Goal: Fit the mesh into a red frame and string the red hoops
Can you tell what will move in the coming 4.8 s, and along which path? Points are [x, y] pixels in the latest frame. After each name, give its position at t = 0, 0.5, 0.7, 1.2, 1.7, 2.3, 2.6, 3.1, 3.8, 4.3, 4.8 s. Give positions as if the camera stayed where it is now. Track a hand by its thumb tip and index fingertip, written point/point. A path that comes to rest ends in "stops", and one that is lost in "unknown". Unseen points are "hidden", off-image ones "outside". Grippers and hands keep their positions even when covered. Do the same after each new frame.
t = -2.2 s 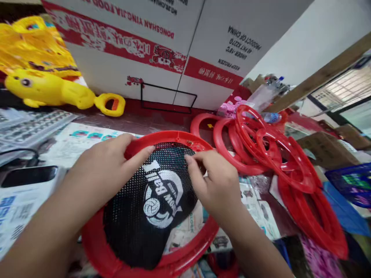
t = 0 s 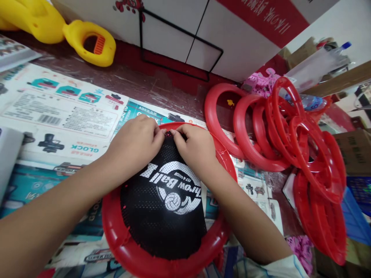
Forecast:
red plastic hoop frame: [169, 202] [170, 201] [169, 202] [168, 203] [168, 204] [167, 204] [166, 205] [165, 204] [164, 204] [162, 201] [168, 203]
black Throw Ball mesh: [163, 198] [166, 195] [166, 195] [165, 197] [165, 197] [165, 196] [164, 197] [164, 198] [165, 198] [162, 195] [171, 198]
left hand: [161, 128]/[155, 137] [167, 130]/[167, 130] [170, 137]/[177, 133] [170, 139]/[177, 133] [168, 140]/[176, 132] [167, 141]/[176, 131] [167, 141]/[176, 132] [164, 145]/[182, 135] [165, 147]/[181, 135] [160, 144]/[173, 131] [175, 143]/[168, 124]
right hand: [173, 129]/[175, 136] [187, 134]/[185, 138] [188, 130]/[187, 136] [186, 129]/[186, 136] [188, 139]/[188, 143] [196, 132]/[196, 139] [197, 135]/[197, 140] [198, 147]/[198, 143] [203, 136]/[203, 142] [200, 150]/[202, 155] [196, 138]/[198, 144]

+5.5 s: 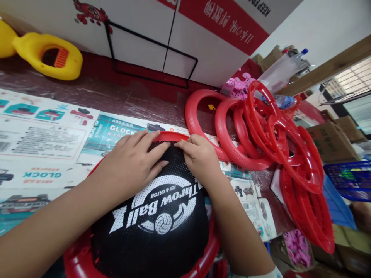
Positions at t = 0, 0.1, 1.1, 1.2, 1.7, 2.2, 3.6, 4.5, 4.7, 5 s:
red plastic hoop frame: [145, 215] [145, 215] [144, 217] [144, 217] [145, 216] [145, 217] [152, 219] [153, 209] stops
black Throw Ball mesh: [152, 210] [153, 209] [151, 211] [152, 211] [152, 211] [152, 210] [157, 217] [159, 208] stops
left hand: [164, 159]/[166, 143] [163, 158]/[166, 141] [162, 159]/[167, 141] [162, 159]/[167, 141] [162, 161]/[165, 143] [161, 161]/[164, 142] [167, 150]/[162, 141] [178, 147]/[172, 146] [178, 141]/[171, 143] [178, 139]/[172, 141]
right hand: [184, 144]/[174, 145] [185, 143]/[175, 144] [182, 148]/[174, 141] [182, 149]/[175, 140] [188, 144]/[183, 145] [188, 141]/[183, 141] [173, 161]/[176, 164] [188, 152]/[177, 150] [189, 149]/[177, 148] [188, 148]/[178, 147]

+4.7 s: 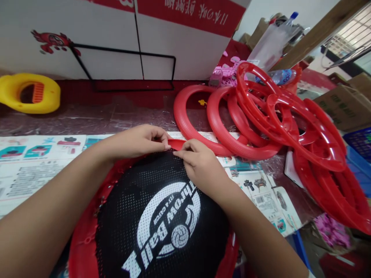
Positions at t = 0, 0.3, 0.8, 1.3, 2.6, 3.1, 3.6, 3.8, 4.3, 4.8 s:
left hand: [169, 146]/[164, 150] [170, 145]/[164, 148] [170, 146]/[166, 149] [173, 149]/[176, 148] [170, 151]/[169, 146] [179, 152]/[175, 151] [177, 144]/[171, 147] [177, 144]/[172, 148] [177, 147]/[172, 151] [175, 147]/[170, 150]
right hand: [182, 153]/[171, 154] [181, 152]/[172, 153] [186, 156]/[178, 154] [193, 148]/[191, 136] [187, 167]/[183, 171] [185, 155]/[187, 162] [190, 146]/[189, 152] [190, 146]/[188, 151] [198, 157]/[193, 157] [199, 153]/[197, 145]

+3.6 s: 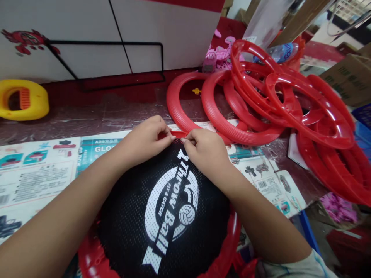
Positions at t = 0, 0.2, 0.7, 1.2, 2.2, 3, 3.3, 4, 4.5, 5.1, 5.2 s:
red plastic hoop frame: [159, 215] [159, 214] [160, 215] [158, 213] [158, 212] [151, 217] [149, 222] [155, 207] stops
black Throw Ball mesh: [163, 210] [163, 210] [165, 211] [162, 210] [163, 210] [153, 215] [152, 218] [155, 202] stops
left hand: [173, 136]/[167, 140] [173, 136]/[168, 141] [174, 139]/[169, 144] [172, 139]/[167, 143] [172, 140]/[166, 145] [157, 141]/[151, 145] [179, 152]/[178, 149] [180, 140]/[173, 143] stops
right hand: [187, 137]/[187, 143] [187, 138]/[186, 142] [196, 147]/[191, 147] [197, 143]/[195, 135] [204, 150]/[208, 156] [195, 157]/[190, 157] [188, 154]/[189, 158] [195, 143]/[192, 149] [198, 145]/[196, 151] [195, 147]/[194, 153] [198, 148]/[196, 154]

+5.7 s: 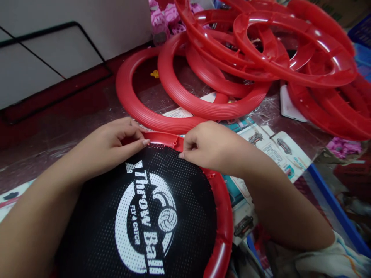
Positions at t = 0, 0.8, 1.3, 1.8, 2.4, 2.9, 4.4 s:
right hand: [187, 154]/[193, 160] [191, 147]/[195, 153] [189, 146]/[190, 152] [178, 147]/[184, 153] [188, 147]/[188, 155] [189, 146]/[190, 153] [195, 155]/[200, 160]

